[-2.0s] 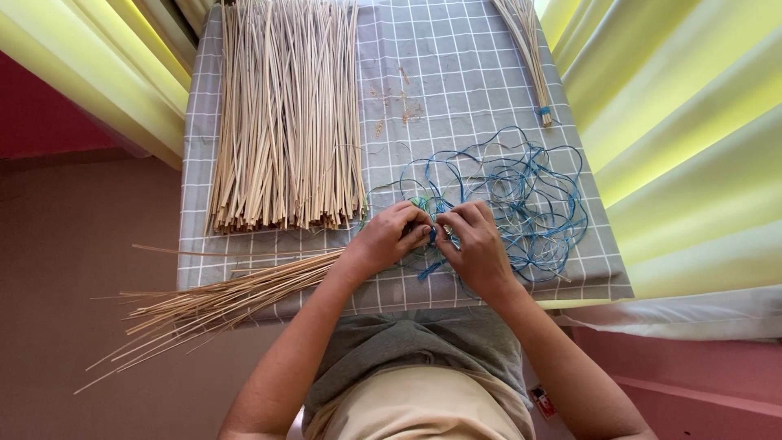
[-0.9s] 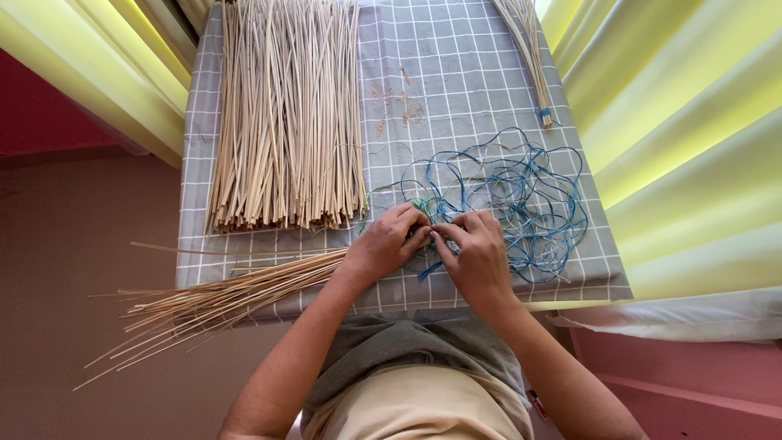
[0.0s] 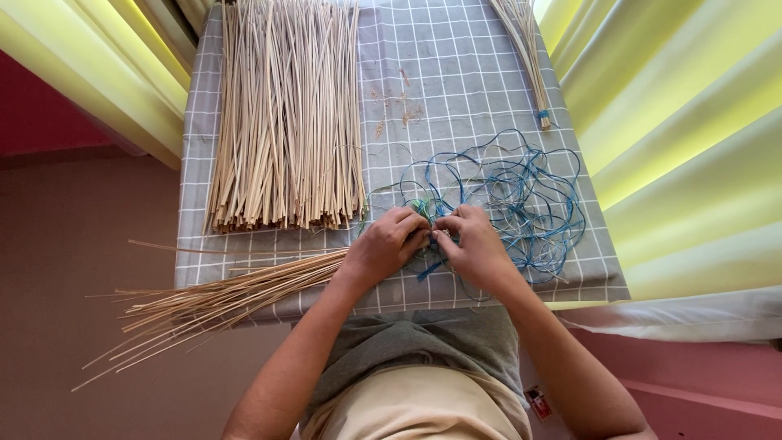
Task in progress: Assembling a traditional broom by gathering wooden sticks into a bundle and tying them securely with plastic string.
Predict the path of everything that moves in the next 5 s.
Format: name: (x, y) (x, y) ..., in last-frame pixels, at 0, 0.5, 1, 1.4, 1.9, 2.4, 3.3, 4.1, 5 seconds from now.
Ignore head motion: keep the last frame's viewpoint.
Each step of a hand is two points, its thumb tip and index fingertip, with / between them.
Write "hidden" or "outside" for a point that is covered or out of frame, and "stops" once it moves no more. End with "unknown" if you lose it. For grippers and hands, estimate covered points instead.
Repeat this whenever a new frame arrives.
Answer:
bundle of sticks tied with blue string: (281, 279) (281, 279) (281, 279) (281, 277) (268, 278) (276, 271) (292, 265) (276, 112) (520, 14)
left hand: (423, 232)/(425, 230) (423, 233)/(427, 230) (424, 234)/(427, 230) (424, 232)/(425, 230) (424, 235)/(426, 228) (415, 221)/(409, 217) (397, 252)/(414, 235) (413, 195)/(428, 190) (458, 263)/(462, 247)
right hand: (435, 233)/(434, 231) (429, 247)/(437, 240) (430, 236)/(436, 236) (433, 238)/(441, 241) (420, 243)/(434, 244) (430, 242)/(439, 241) (484, 223)/(476, 207) (439, 229)/(425, 219) (529, 81)/(542, 81)

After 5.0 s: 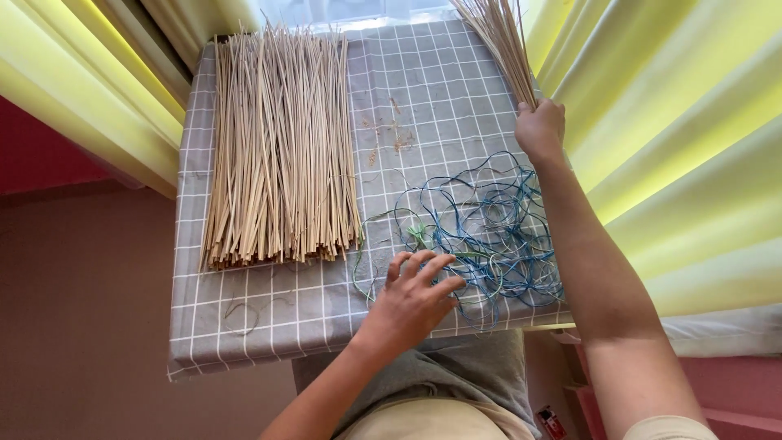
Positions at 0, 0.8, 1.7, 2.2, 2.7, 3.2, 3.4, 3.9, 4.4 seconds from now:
bundle of sticks tied with blue string: (506, 44) (487, 58) (493, 82) stops
left hand: (455, 296)/(459, 281) (452, 282)/(452, 272) (423, 276)/(427, 255) (449, 307)/(440, 303) (448, 306)/(440, 300) (449, 237)/(435, 245) (451, 236)/(435, 248) (445, 197)/(456, 180) (446, 225)/(459, 212)
right hand: (519, 107)/(532, 106) (497, 105)/(531, 99) (525, 127)/(530, 132) (489, 345)/(484, 355) (518, 251)/(505, 253) (496, 282)/(494, 281) (494, 277)/(490, 275) (509, 259)/(496, 255) (516, 268)/(512, 274)

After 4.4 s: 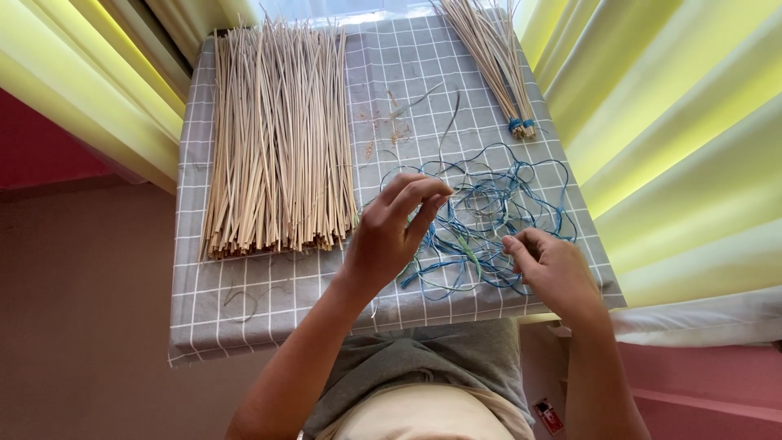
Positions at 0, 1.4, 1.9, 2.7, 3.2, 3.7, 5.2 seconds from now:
left hand: (439, 200)/(451, 186) (332, 185)/(324, 192) (391, 246)/(392, 242) (379, 224)/(378, 221) (367, 250)/(355, 248) (384, 254)/(372, 247) (309, 188)/(299, 198)
right hand: (509, 247)/(505, 253) (467, 248)/(457, 242) (421, 219)/(413, 210) (546, 206)/(550, 178) (514, 229)/(515, 207) (498, 240)/(496, 218) (361, 228)/(347, 225)

